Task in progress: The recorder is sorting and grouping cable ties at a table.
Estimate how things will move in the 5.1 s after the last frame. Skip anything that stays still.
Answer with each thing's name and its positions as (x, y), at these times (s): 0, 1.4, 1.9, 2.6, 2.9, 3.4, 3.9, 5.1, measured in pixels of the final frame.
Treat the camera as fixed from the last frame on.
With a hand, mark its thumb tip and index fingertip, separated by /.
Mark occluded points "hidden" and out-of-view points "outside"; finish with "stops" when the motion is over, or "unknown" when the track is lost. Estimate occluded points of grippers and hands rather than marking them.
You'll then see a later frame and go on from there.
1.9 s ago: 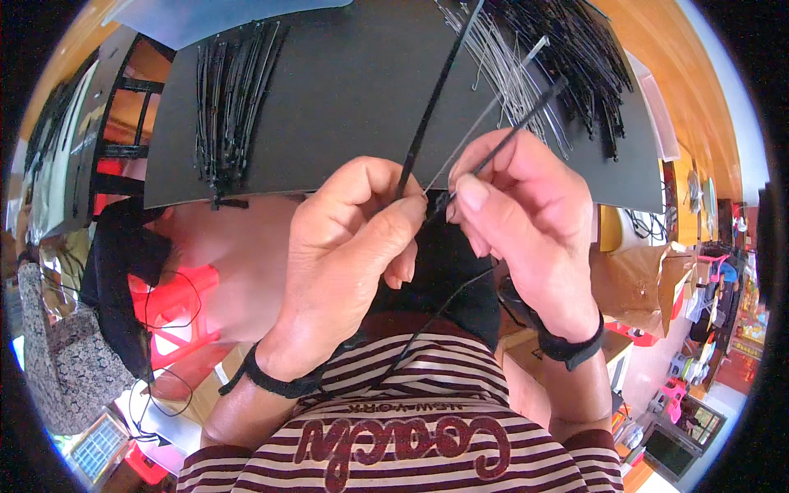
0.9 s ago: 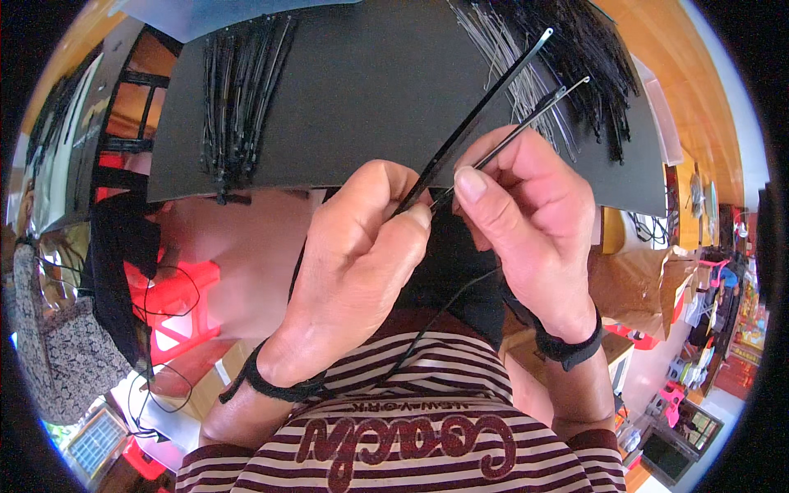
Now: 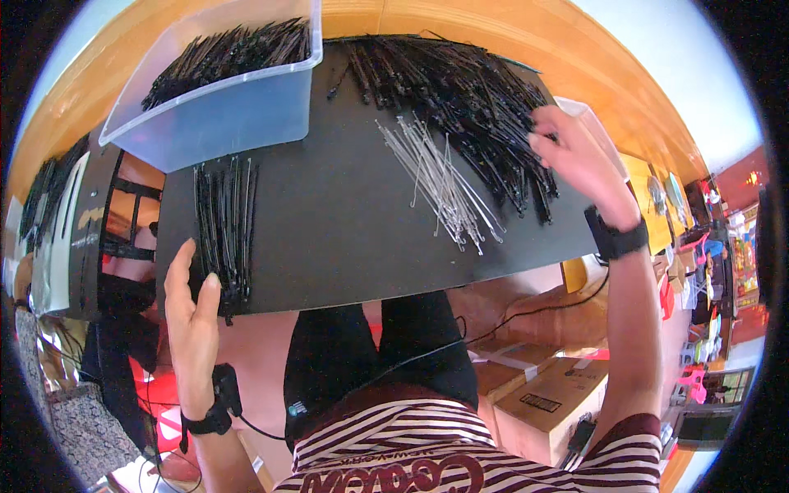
black hinged umbrella rib: hidden (372, 279) (359, 307) (334, 294) (341, 293) (354, 288) (382, 294) (345, 307)
thin silver hooked wire: hidden hidden hidden hidden (462, 176) (438, 231) (441, 252) (404, 302)
left hand: (207, 281)/(190, 244) (370, 290)/(384, 299) (355, 292)/(361, 297) (343, 302)/(357, 304) (350, 306)/(362, 310) (365, 301)/(374, 304) (397, 320)/(401, 326) (353, 322)/(366, 323)
right hand: (538, 136)/(542, 118) (400, 368)/(416, 364) (385, 342)/(399, 345) (454, 166)/(468, 177) (463, 167)/(474, 177) (438, 233)/(440, 248) (438, 263)/(440, 267) (406, 311)/(405, 321)

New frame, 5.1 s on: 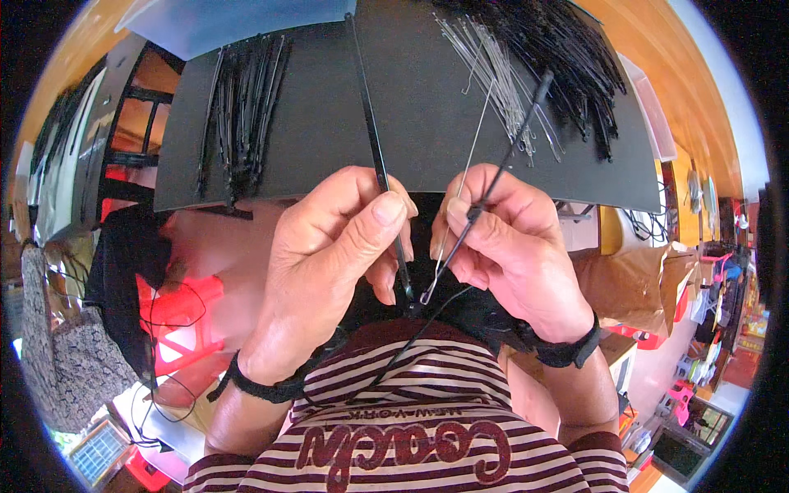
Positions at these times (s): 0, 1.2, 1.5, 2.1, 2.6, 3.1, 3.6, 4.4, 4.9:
black hinged umbrella rib: (383, 182) (370, 189) (363, 193) (401, 184) (411, 188) (408, 181) (430, 189) hidden hidden
thin silver hooked wire: (461, 187) (441, 191) (442, 190) (453, 150) (475, 142) (490, 163) (500, 163) hidden hidden
left hand: (393, 198)/(406, 210) (374, 202)/(397, 212) (371, 204)/(399, 217) (415, 214)/(420, 220) (428, 204)/(434, 211) (427, 226)/(423, 222) (426, 227)/(429, 228) (215, 165)/(208, 128) (191, 168)/(197, 139)
right hand: (463, 198)/(457, 215) (445, 197)/(444, 208) (442, 195)/(441, 205) (448, 167)/(446, 185) (482, 176)/(470, 185) (473, 184)/(457, 179) (468, 190)/(469, 195) (595, 104)/(590, 102) (604, 80)/(603, 71)

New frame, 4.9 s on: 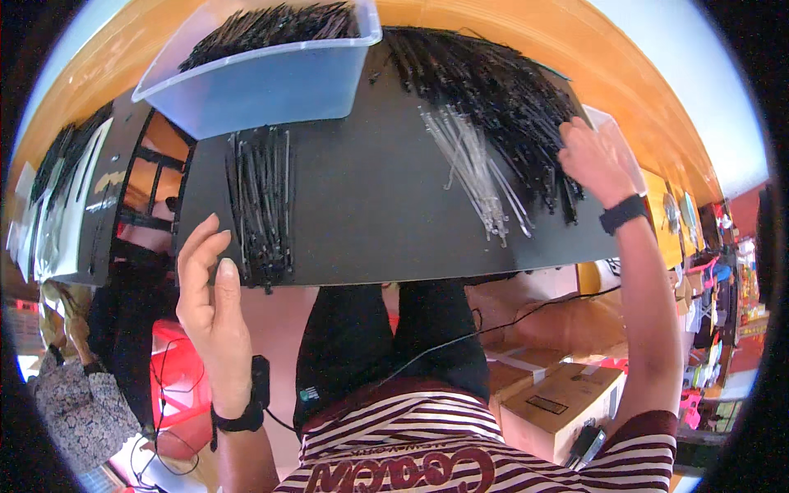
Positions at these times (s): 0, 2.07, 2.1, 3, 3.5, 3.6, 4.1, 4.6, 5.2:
black hinged umbrella rib: hidden (402, 284) (400, 284) (398, 281) (397, 266) (399, 260) (401, 274) (410, 286) (395, 283)
thin silver hooked wire: hidden hidden hidden (513, 168) (527, 166) (517, 186) (459, 274) (458, 289) (447, 285)
left hand: (224, 263)/(226, 236) (412, 290)/(419, 300) (410, 292)/(416, 302) (410, 291)/(412, 298) (406, 269)/(410, 277) (406, 268)/(413, 274) (409, 285)/(418, 291) (421, 297)/(428, 300) (405, 294)/(417, 298)
right hand: (572, 150)/(571, 141) (500, 163)/(505, 162) (497, 162)/(504, 159) (517, 183)/(525, 198) (516, 212)/(518, 223) (499, 241)/(503, 245) (462, 276)/(454, 289) (471, 296)/(457, 309) (457, 290)/(448, 303)

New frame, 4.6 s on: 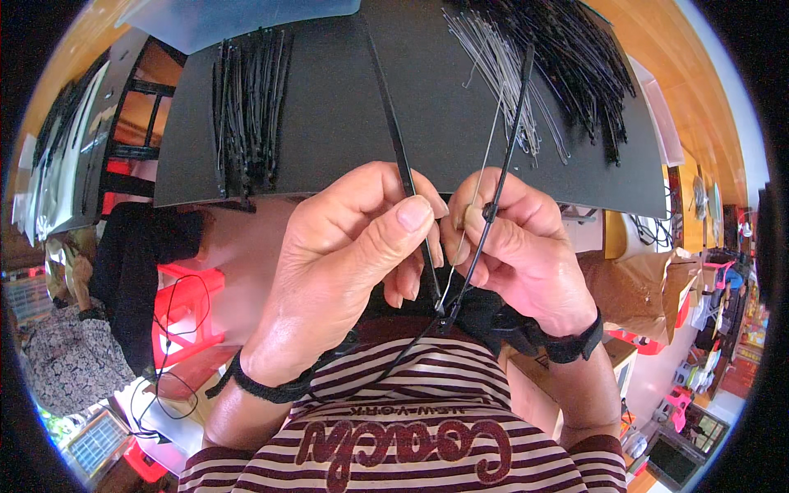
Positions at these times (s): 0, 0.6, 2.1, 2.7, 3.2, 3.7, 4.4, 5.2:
black hinged umbrella rib: (408, 185) (388, 181) (415, 184) (403, 170) (400, 176) (423, 190) (426, 190) (218, 115)
thin silver hooked wire: (475, 197) (460, 192) (492, 150) (475, 128) (492, 150) (481, 166) (483, 166) hidden
left hand: (420, 196)/(432, 210) (397, 191)/(418, 206) (433, 220)/(435, 218) (423, 205)/(427, 202) (417, 219)/(418, 214) (421, 226)/(422, 231) (418, 240)/(430, 221) (195, 147)/(199, 121)
right hand: (492, 208)/(472, 227) (473, 200)/(460, 219) (472, 187)/(467, 203) (461, 180)/(460, 194) (458, 185)/(456, 189) (450, 190)/(456, 204) (462, 206)/(469, 205) outside

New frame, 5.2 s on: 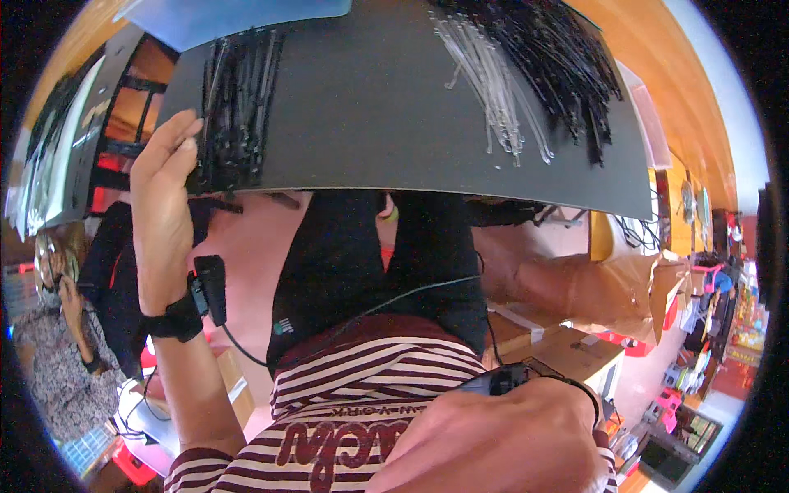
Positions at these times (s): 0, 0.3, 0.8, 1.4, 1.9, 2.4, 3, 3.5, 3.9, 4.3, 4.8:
left hand: (183, 141)/(189, 116) (184, 142)/(189, 117) (160, 157)/(157, 126) (386, 216)/(384, 152) (380, 243)/(354, 258) (336, 249)/(309, 261) (387, 273)/(375, 253) (419, 266)/(412, 255) (383, 183)/(396, 202) (375, 192)/(394, 201) (381, 191)/(384, 199)
right hand: outside outside (449, 350)/(422, 315) (455, 168)/(390, 187) (612, 70)/(601, 70) (562, 52)/(570, 56) (585, 69)/(594, 75) (628, 125)/(632, 139) (452, 286)/(473, 271) (423, 272)/(442, 270) (414, 260)/(438, 261)

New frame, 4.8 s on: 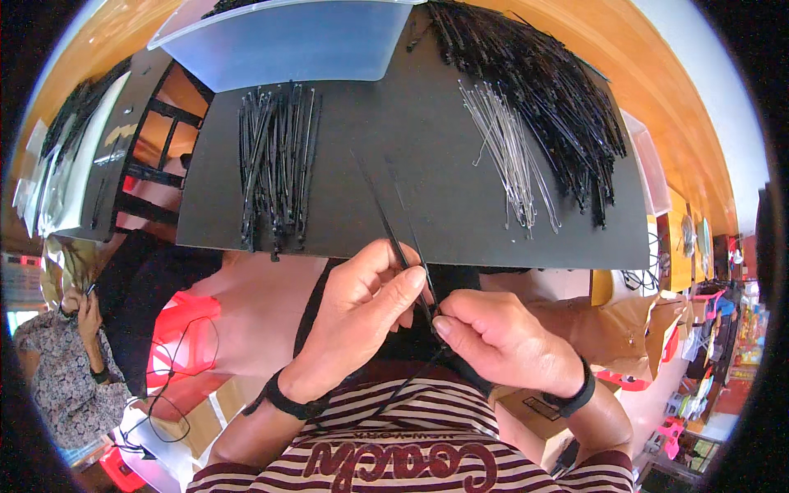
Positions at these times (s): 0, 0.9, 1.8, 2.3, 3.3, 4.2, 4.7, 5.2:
black hinged umbrella rib: (403, 259) (398, 270) (408, 276) (402, 282) (433, 286) (455, 284) (453, 291) (451, 294)
thin silver hooked wire: hidden hidden hidden (532, 167) (512, 231) (501, 288) (491, 293) (480, 293)
left hand: (422, 271)/(422, 275) (416, 288)/(416, 293) (422, 293)/(423, 302) (416, 297)/(416, 306) (438, 272)/(440, 285) (469, 296)/(469, 307) (470, 313)/(469, 321) (468, 325)/(467, 328)
right hand: (444, 326)/(463, 326) (527, 154)/(538, 165) (527, 156)/(539, 169) (537, 159)/(547, 171) (494, 287)/(503, 289) (496, 324)/(498, 316) (484, 329)/(492, 320) (475, 330)/(483, 317)

